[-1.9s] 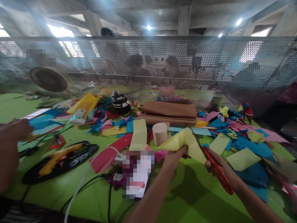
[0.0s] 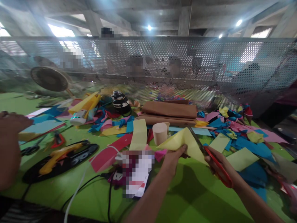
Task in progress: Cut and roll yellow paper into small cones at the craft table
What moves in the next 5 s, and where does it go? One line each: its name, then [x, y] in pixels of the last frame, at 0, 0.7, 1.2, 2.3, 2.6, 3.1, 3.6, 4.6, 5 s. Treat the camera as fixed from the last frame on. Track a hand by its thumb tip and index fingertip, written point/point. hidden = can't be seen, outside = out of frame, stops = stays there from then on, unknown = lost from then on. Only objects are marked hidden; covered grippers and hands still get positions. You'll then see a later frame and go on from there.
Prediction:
folded yellow paper: [185, 141] [195, 155] [202, 155] [200, 150] [205, 154] [204, 153] [204, 151] [206, 151] [206, 149]
red-handled scissors: [214, 162] [223, 158] [228, 155] stops
left hand: [187, 145]/[184, 144] [196, 155]/[194, 152] [195, 155]/[192, 161] [190, 151]/[191, 155] [189, 153]/[191, 155] [190, 152]/[193, 154] [192, 153]/[195, 148] [194, 155]/[194, 154] [194, 155]/[194, 154]
right hand: [202, 156]/[199, 152] [216, 144]/[213, 140] [207, 149]/[206, 150] [202, 152]/[200, 148] [198, 153]/[196, 152] stops

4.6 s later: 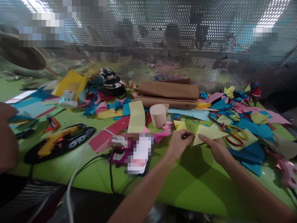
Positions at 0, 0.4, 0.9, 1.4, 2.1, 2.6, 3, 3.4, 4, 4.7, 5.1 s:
folded yellow paper: [208, 133] [208, 131] [207, 128] [208, 128] [209, 128] [209, 130] [209, 134] [212, 134] [207, 139] [205, 136] [203, 138]
left hand: [194, 136]/[194, 135] [195, 137]/[194, 136] [194, 138]/[194, 134] [194, 137]/[195, 133] [194, 137]/[196, 133] [195, 138]/[196, 132] [192, 138]/[193, 130] [191, 137]/[194, 129] [188, 138]/[196, 128] [190, 139]/[199, 130] [197, 138]/[198, 133]
right hand: [199, 134]/[198, 134] [200, 134]/[197, 134] [198, 137]/[196, 141] [197, 137]/[196, 138] [196, 137]/[196, 136] [196, 137]/[197, 133] [216, 129]/[218, 119] [215, 130]/[216, 127] [209, 134]/[206, 123] [207, 134]/[206, 134] [205, 134]/[205, 136]

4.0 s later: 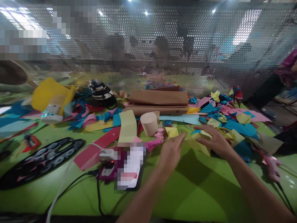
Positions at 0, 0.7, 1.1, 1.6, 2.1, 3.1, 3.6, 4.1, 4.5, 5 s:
folded yellow paper: [197, 143] [195, 140] [194, 142] [196, 142] [198, 139] [189, 140] [187, 140] [190, 136] [193, 133] [196, 144]
left hand: [179, 144]/[187, 133] [182, 144]/[189, 135] [188, 143]/[189, 139] [183, 142]/[185, 144] [179, 136]/[181, 138] [185, 142]/[185, 142] [188, 143]/[186, 142] [187, 142]/[184, 142] [185, 138]/[184, 141] [183, 142]/[185, 142]
right hand: [198, 138]/[195, 128] [196, 138]/[196, 139] [194, 139]/[195, 140] [197, 137]/[198, 139] [203, 133]/[203, 134] [191, 141]/[185, 138] [193, 141]/[187, 139] [191, 142]/[185, 139] [189, 143]/[183, 139] [196, 136]/[193, 131]

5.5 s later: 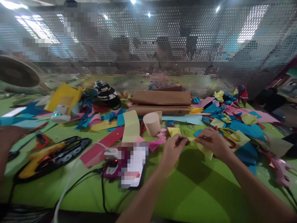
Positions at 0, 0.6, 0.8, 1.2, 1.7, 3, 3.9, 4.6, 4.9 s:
folded yellow paper: [197, 144] [197, 144] [198, 146] [197, 146] [197, 147] [193, 143] stops
right hand: [196, 138]/[197, 142] [195, 138]/[196, 142] [195, 139]/[195, 142] [194, 139]/[195, 143] [194, 140]/[193, 137] [192, 142]/[194, 143] stops

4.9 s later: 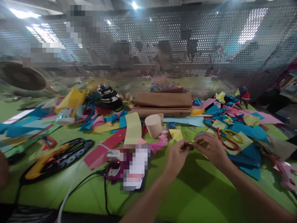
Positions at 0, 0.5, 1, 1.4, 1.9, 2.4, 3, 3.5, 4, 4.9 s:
folded yellow paper: [193, 144] [195, 144] [199, 144] [199, 143] [199, 143] [199, 145] [200, 144] [199, 145] [196, 129] [198, 128]
left hand: [189, 147]/[193, 146] [194, 146]/[194, 146] [184, 138]/[186, 141] [184, 138]/[186, 141] [187, 140]/[188, 140] [187, 141]/[188, 143] [185, 138]/[186, 137] [186, 142]/[187, 141] [182, 139]/[182, 138] [193, 144]/[194, 140]
right hand: [194, 143]/[195, 145] [194, 143]/[196, 144] [203, 138]/[201, 130] [201, 137]/[203, 139] [202, 137]/[203, 139] [199, 140]/[200, 141] [202, 139]/[204, 140] [200, 138]/[200, 138] [191, 144]/[189, 142] [193, 142]/[193, 141]

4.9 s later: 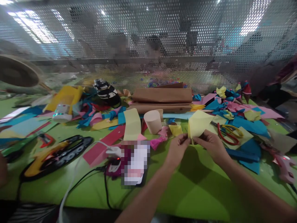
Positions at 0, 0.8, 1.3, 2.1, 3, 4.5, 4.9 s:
folded yellow paper: [199, 124] [202, 124] [202, 125] [202, 125] [199, 140] [193, 139] [193, 140]
left hand: [193, 139]/[195, 136] [194, 142]/[196, 137] [193, 143]/[197, 138] [189, 144]/[195, 136] [185, 143]/[192, 134] [190, 144]/[192, 145] [188, 140]/[189, 142]
right hand: [193, 138]/[194, 137] [192, 138]/[194, 138] [192, 138]/[194, 138] [193, 136]/[194, 136] [201, 135]/[202, 138] [194, 141]/[195, 145] [195, 140]/[198, 143]

